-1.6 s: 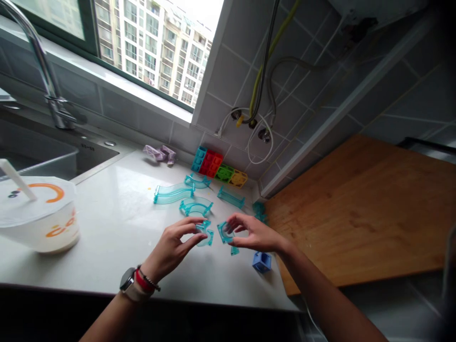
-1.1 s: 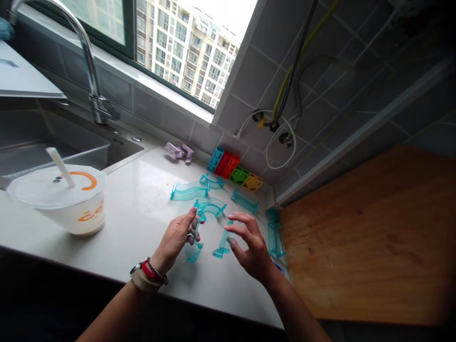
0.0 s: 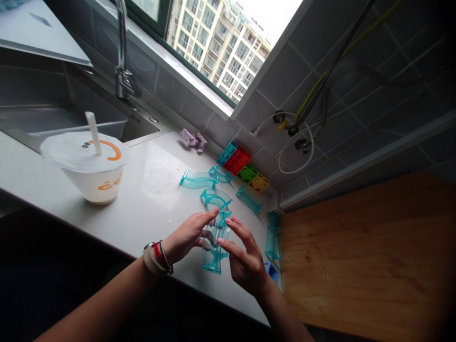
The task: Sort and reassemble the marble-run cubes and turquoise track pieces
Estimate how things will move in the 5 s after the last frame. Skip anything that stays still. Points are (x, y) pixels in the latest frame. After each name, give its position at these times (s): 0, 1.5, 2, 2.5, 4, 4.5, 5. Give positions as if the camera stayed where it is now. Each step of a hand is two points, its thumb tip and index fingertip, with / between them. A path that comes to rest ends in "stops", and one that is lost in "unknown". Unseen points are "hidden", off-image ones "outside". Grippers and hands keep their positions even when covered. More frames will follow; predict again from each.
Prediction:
blue cube: (272, 273) (272, 273) (272, 273) (272, 273) (271, 270) (275, 204) (267, 194)
curved turquoise track piece: (209, 249) (224, 232) (217, 231) (217, 241) (263, 236) stops
curved turquoise track piece: (218, 245) (226, 228) (219, 228) (219, 238) (264, 235) stops
left hand: (221, 210)/(223, 223) (220, 217)/(215, 213) (218, 213)/(214, 210) (217, 222)/(214, 219) (227, 230)/(226, 230) (225, 231)/(223, 231) (222, 229)/(224, 233)
right hand: (234, 249)/(219, 243) (246, 246)/(241, 231) (238, 253)/(236, 232) (233, 266)/(235, 239) (266, 277)/(268, 260) (273, 208)/(274, 202) (265, 195)/(268, 192)

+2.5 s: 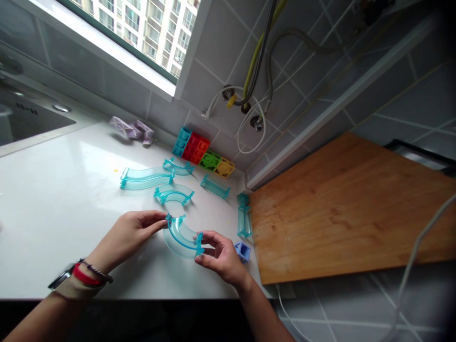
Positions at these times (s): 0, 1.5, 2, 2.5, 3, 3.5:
blue cube: (242, 252) (240, 252) (236, 187) (233, 179) stops
curved turquoise track piece: (182, 241) (233, 220) stops
curved turquoise track piece: (184, 237) (234, 219) stops
left hand: (171, 223)/(171, 219) (185, 228)/(187, 228) (184, 229)/(185, 229) (182, 228)/(186, 231) stops
right hand: (195, 265)/(198, 235) (238, 259)/(238, 242) (237, 192)/(238, 185) (232, 180)/(234, 176) stops

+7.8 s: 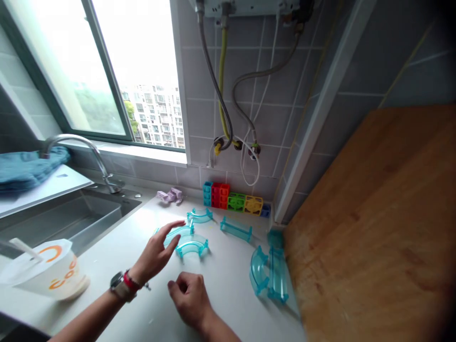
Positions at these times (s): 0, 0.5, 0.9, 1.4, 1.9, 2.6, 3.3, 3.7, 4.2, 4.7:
curved turquoise track piece: (192, 247) (192, 247) (192, 247) (192, 247) (192, 247) (192, 247) (193, 245) (192, 251) (179, 269) (143, 282)
curved turquoise track piece: (193, 249) (193, 249) (193, 249) (193, 249) (193, 249) (193, 249) (192, 248) (192, 254) (177, 274) (204, 260)
left hand: (180, 236)/(184, 223) (172, 281)/(174, 278) (174, 289)/(175, 277) (172, 253)/(171, 242) (179, 252)/(179, 241) (181, 252)/(180, 241) (182, 251)/(180, 242) (180, 251)/(179, 241) (171, 261)/(167, 242) (146, 269)/(147, 264)
right hand: (171, 284)/(179, 297) (169, 284)/(178, 297) (177, 315)/(185, 307) (220, 333)/(220, 329) (223, 334)/(222, 333) (225, 334)/(222, 334) (223, 338)/(220, 337) (202, 286)/(207, 271) (171, 266)/(182, 257) (198, 260)/(206, 248)

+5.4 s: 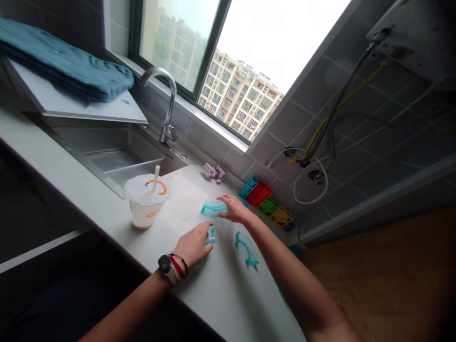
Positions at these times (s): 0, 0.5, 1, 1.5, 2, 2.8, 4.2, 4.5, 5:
wavy turquoise track piece: (214, 208) (227, 212) (238, 242) (242, 251) (227, 247) (230, 247) (229, 219) (214, 216) (214, 216)
wavy turquoise track piece: (215, 209) (229, 213) (241, 242) (245, 252) (232, 250) (235, 251) (230, 229) (236, 207) (219, 215)
left hand: (207, 243)/(212, 226) (215, 241)/(216, 221) (234, 252)/(241, 233) (230, 255)/(243, 240) (229, 231)/(231, 230) (236, 244)/(235, 231) (225, 228)/(225, 211) (216, 225)/(207, 204) (210, 243)/(206, 225)
right hand: (218, 215)/(216, 201) (229, 217)/(227, 205) (239, 244)/(240, 234) (241, 250)/(243, 243) (235, 249)/(239, 253) (239, 240)/(240, 234) (220, 221)/(220, 221) (230, 201)/(229, 202) (209, 212)/(211, 211)

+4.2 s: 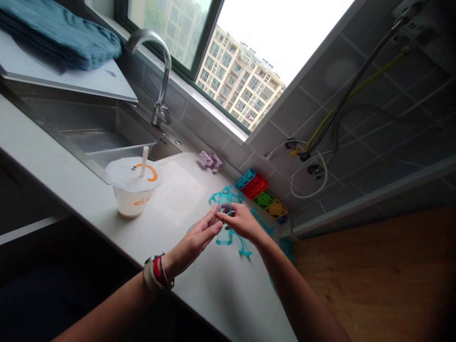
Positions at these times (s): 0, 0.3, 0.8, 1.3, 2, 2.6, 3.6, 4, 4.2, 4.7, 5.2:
curved turquoise track piece: hidden (276, 266) (276, 266) (276, 266) (276, 266) (276, 266) (276, 266) (276, 266) (278, 258) (271, 254) (199, 269)
curved turquoise track piece: hidden (277, 265) (277, 265) (277, 265) (277, 265) (277, 265) (277, 265) (277, 265) (279, 258) (271, 253) (267, 268)
wavy turquoise track piece: (224, 211) (208, 207) stops
wavy turquoise track piece: (226, 221) (233, 199) (214, 206) (224, 205) stops
straight turquoise track piece: (261, 222) (261, 222) (261, 222) (261, 221) (248, 229) (234, 248) (235, 270) (233, 281) stops
straight turquoise track piece: (262, 221) (262, 221) (262, 221) (262, 220) (251, 228) (265, 210) (256, 220) stops
left hand: (222, 220)/(221, 203) (211, 217)/(202, 195) (204, 235)/(200, 216) (207, 227)/(203, 216) (232, 241)/(231, 227) (243, 257)/(236, 249) (241, 274)/(230, 285) (247, 312)/(240, 319) (240, 317)/(236, 321) (245, 302)/(238, 300) (221, 281)/(201, 283)
right hand: (215, 213)/(216, 212) (227, 193)/(226, 193) (204, 203)/(206, 202) (257, 211)/(259, 207) (250, 230)/(251, 219) (259, 211)/(260, 207) (239, 275)/(236, 266) (263, 274)/(264, 265) (273, 272)/(277, 259) (278, 281)/(278, 276) (274, 288)/(270, 284)

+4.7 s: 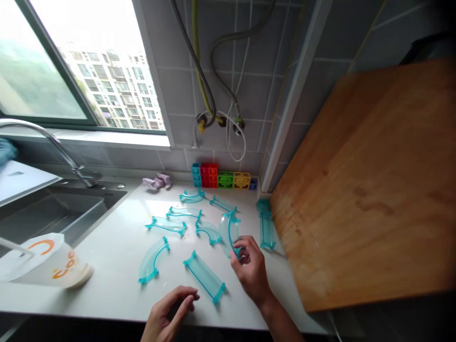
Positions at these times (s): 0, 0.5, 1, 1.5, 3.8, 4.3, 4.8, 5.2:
curved turquoise track piece: (228, 233) (136, 300) (132, 248) (133, 254) stops
curved turquoise track piece: (229, 232) (231, 247) (235, 251) stops
straight turquoise track piece: (266, 228) (266, 228) (266, 228) (266, 228) hidden (145, 211) stops
straight turquoise track piece: (267, 229) (267, 229) (267, 229) (267, 229) (249, 243) (253, 239) stops
left hand: (194, 298)/(198, 297) (153, 299)/(145, 309) (144, 247)/(130, 251) (132, 291)/(136, 285) unknown
right hand: (234, 256)/(233, 251) (233, 264)/(231, 261) (244, 252)/(241, 247) (242, 255)/(239, 251) (248, 249)/(249, 240) (256, 247)/(255, 241) stops

